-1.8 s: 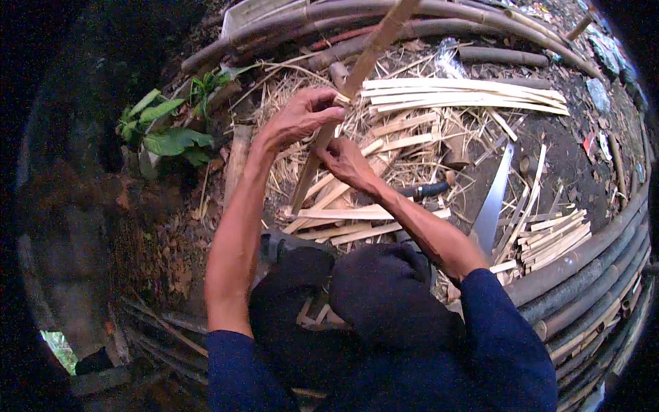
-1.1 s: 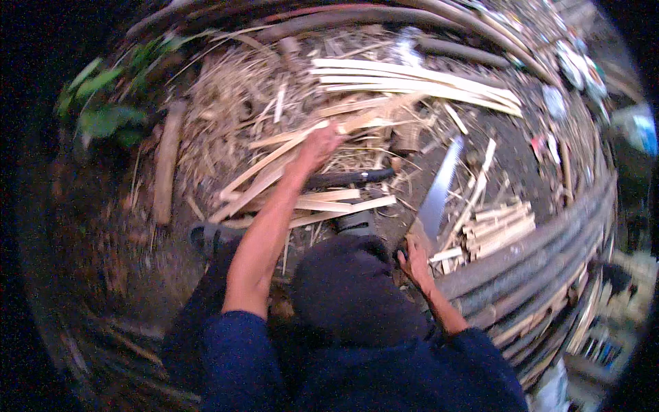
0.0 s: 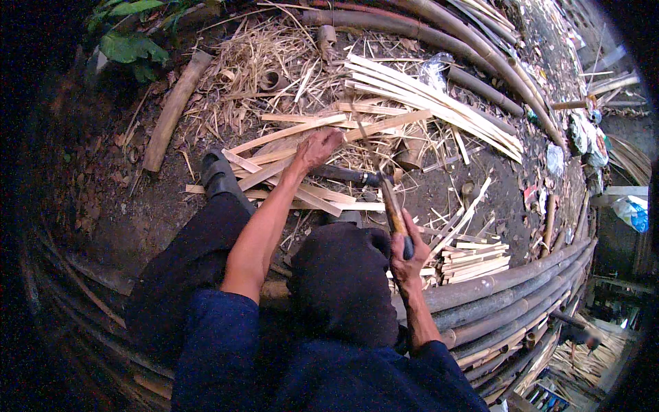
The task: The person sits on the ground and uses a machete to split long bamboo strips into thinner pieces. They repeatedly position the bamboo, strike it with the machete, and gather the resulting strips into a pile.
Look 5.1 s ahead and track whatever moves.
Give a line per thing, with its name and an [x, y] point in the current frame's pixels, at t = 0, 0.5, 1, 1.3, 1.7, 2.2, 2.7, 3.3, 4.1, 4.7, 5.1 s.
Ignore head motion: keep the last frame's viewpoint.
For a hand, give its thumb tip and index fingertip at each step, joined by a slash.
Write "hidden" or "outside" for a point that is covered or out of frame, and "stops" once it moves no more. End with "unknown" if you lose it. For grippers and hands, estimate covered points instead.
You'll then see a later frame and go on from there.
hand saw with black grip: [383, 180] [364, 186] [366, 197] [354, 174] [349, 173] [353, 160] [452, 208] [411, 221] stops
flat bamboo strip: [340, 139] [336, 135] [325, 126] [325, 129] [328, 135] [317, 119] [269, 163] [309, 190] [294, 191] [297, 196] [297, 196]
long pale bamboo strip: [435, 111] [435, 111] [435, 111] [435, 111] [435, 111] [435, 111] [435, 111] [435, 111] [435, 111] [428, 114] [385, 93]
left hand: [339, 136]/[337, 134] [333, 135]/[332, 136] [327, 130]/[326, 133] [324, 127]/[322, 125] [338, 140]/[336, 141] [323, 120]/[322, 123] [332, 136]/[326, 134] [361, 189]/[362, 181] [349, 203]/[356, 180] [259, 110]/[268, 97] [238, 107]/[237, 85]
right hand: [399, 232]/[410, 210] [383, 259]/[389, 233] [386, 261]/[391, 234] [368, 235]/[375, 207] [367, 234]/[377, 208] [371, 216]/[378, 192] [449, 271]/[461, 252] [372, 157]/[349, 158] [452, 156]/[451, 153] [381, 99]/[381, 90] [304, 73]/[308, 67]

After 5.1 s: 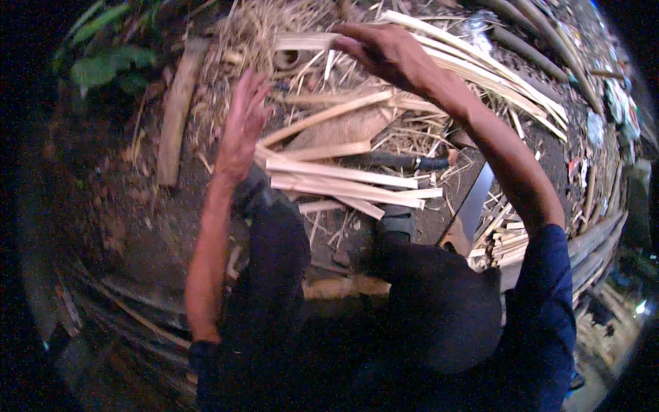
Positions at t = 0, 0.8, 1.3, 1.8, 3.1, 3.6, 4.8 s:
long pale bamboo strip: [438, 64] [344, 95] [341, 90] [357, 99] [464, 54] [416, 101] [426, 105]
short pale bamboo slat: [340, 173] [315, 127] [274, 107] [284, 111] [381, 94] [316, 147] [324, 149]
left hand: [258, 110]/[250, 77] [204, 141]/[197, 137] [200, 142]/[197, 140] [200, 144]/[193, 144] [389, 105]/[383, 79] [376, 132]/[376, 120] [376, 138]/[376, 122]
right hand: [342, 51]/[344, 40] [392, 134]/[373, 118] [333, 103]/[314, 88] [328, 110]/[314, 95] [433, 76]/[410, 97] [392, 113]/[388, 129] [394, 121]/[393, 125]

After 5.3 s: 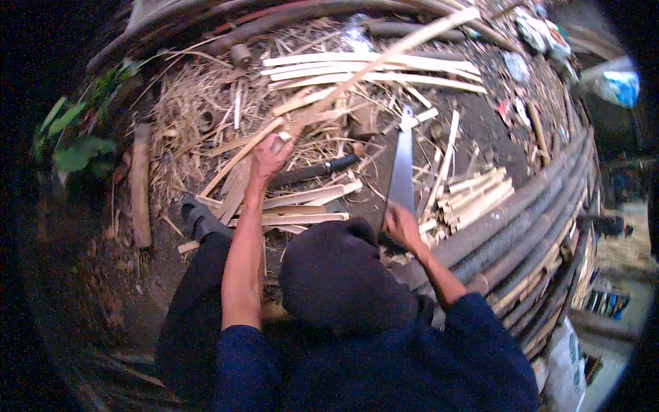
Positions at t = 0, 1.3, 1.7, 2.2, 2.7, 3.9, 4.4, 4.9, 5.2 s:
hand saw with black grip: [402, 177] [311, 167] [299, 151] [302, 151] [296, 156] [420, 163] [397, 145] stops
long pale bamboo strip: [319, 108] [308, 107] [313, 109] [310, 106] [305, 100] [372, 116] [370, 116] [271, 100] [212, 156]
short pale bamboo slat: [245, 173] [245, 180] [245, 185] [244, 185] [234, 182] [250, 197] [260, 194] stops
left hand: [288, 146]/[280, 145] [274, 135]/[278, 138] [276, 139]/[277, 139] [274, 135]/[276, 137] [270, 137]/[274, 141] [304, 166]/[300, 157] [202, 116]/[202, 110] [184, 153]/[192, 146] [154, 190]/[158, 186]
right hand: [386, 212]/[390, 207] [359, 228]/[354, 201] [333, 197]/[330, 168] [334, 199]/[332, 169] [333, 199]/[331, 172] [409, 192]/[422, 178] [353, 133]/[356, 115] [280, 114]/[262, 103] [249, 182]/[226, 172]

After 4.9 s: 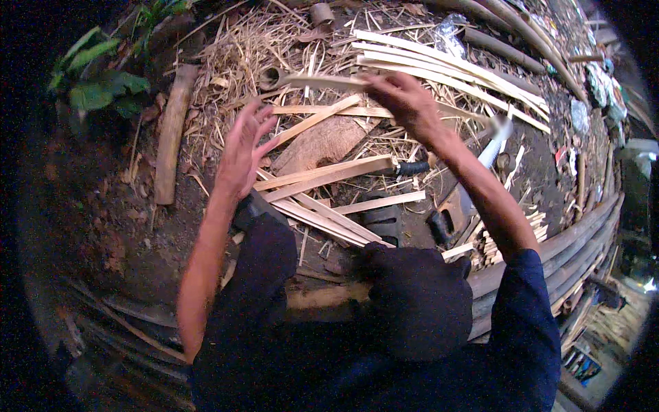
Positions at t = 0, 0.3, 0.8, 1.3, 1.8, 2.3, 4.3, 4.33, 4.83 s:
hand saw with black grip: [480, 170] [480, 170] [480, 170] [480, 170] [480, 170] [480, 170] [483, 193] [476, 190] [526, 171]
long pale bamboo strip: [396, 93] [288, 127] [260, 142] [253, 137] [263, 134] [292, 125] [380, 120] [371, 121] [370, 118]
short pale bamboo slat: [324, 172] [324, 172] [327, 138] [266, 134] [274, 133] [280, 134] [311, 149] [304, 152] [312, 146]
left hand: [249, 117]/[260, 107] [194, 146]/[199, 142] [194, 169]/[198, 164] [190, 174]/[192, 168] [196, 167]/[193, 166] [197, 167]/[195, 168] [360, 128]/[356, 124] [360, 127]/[356, 126] [355, 105]/[349, 106]
right hand: [381, 102]/[366, 84] [319, 168]/[295, 149] [375, 140]/[359, 124] [288, 134]/[277, 122] [284, 135]/[274, 124] [288, 135]/[275, 124] [428, 228]/[438, 217] [428, 228]/[438, 217] [491, 265]/[501, 255]

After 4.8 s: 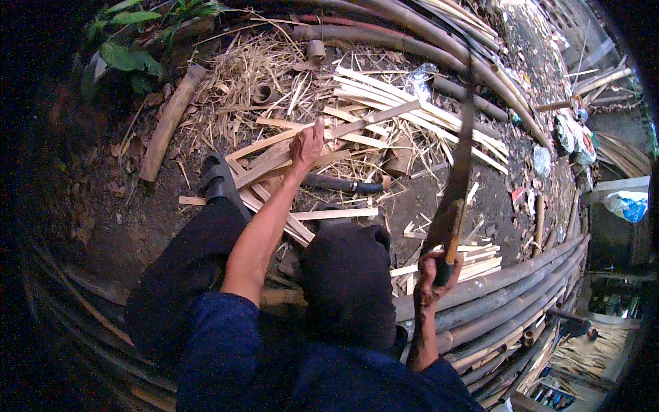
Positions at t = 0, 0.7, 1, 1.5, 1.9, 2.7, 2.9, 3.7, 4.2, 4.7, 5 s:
hand saw with black grip: [458, 175] [335, 186] [342, 159] [334, 165] [343, 168] [400, 221] stops
long pale bamboo strip: [327, 135] [311, 129] [329, 135] [315, 128] [254, 161] [256, 162] [287, 138] [285, 200] stops
short pale bamboo slat: [276, 158] [261, 161] [276, 159] [262, 161] [250, 160] [255, 162] [302, 137] [299, 181] [299, 181] [299, 181] [294, 173]
long wide bamboo strip: hidden hidden hidden hidden hidden [454, 120] [454, 120] [423, 112] [418, 82] [250, 105] [268, 125]
left hand: [317, 124]/[312, 126] [305, 118]/[302, 129] [320, 121]/[317, 129] [304, 113]/[303, 127] [301, 102]/[296, 112] [361, 173]/[351, 163] [370, 171]/[363, 164] [279, 114]/[290, 93] [209, 167]/[209, 160] [174, 136]/[178, 132] [167, 166]/[167, 161]
right hand: [428, 258]/[439, 251] [358, 255]/[369, 225] [355, 223]/[363, 194] [353, 226]/[361, 198] [354, 219]/[364, 192] [342, 201]/[378, 171] [331, 185]/[337, 177] [374, 112]/[378, 106] [384, 74]/[382, 68] [257, 128]/[254, 122] [303, 184]/[300, 169]

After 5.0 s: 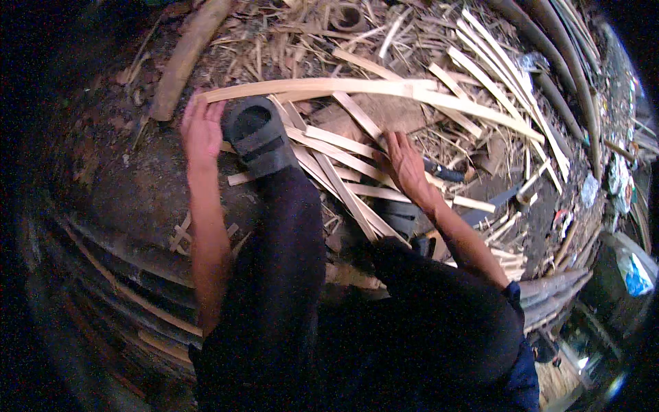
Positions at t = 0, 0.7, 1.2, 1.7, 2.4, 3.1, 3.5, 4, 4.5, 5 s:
hand saw with black grip: [477, 215] [477, 215] [477, 215] [477, 215] [477, 215] [466, 216] [490, 223] [530, 235] [462, 191] [447, 230]
short pale bamboo slat: [376, 134] [307, 82] [314, 85] [318, 90] [419, 102] [307, 113] [345, 127] [348, 124] [346, 123] [331, 116]
long wide bamboo strip: [391, 89] [339, 90] [337, 86] [448, 95] [603, 233] [499, 98] [494, 134] [512, 138] [510, 138] [491, 115]
left hand: [201, 98]/[201, 89] [205, 95]/[200, 92] [202, 94]/[200, 93] [188, 105]/[179, 106] [517, 174]/[495, 144] [394, 91]/[388, 85] [430, 128]/[417, 110] [425, 121]/[421, 110] [420, 111]/[411, 113] [409, 85]/[391, 92]
right hand: [386, 153]/[386, 133] [311, 96]/[288, 74] [292, 89]/[271, 74] [288, 96]/[260, 83] [288, 97]/[277, 74] [413, 245]/[427, 230] [451, 282]/[470, 276] [504, 318]/[525, 293] [458, 258]/[478, 236] [448, 295]/[464, 274]

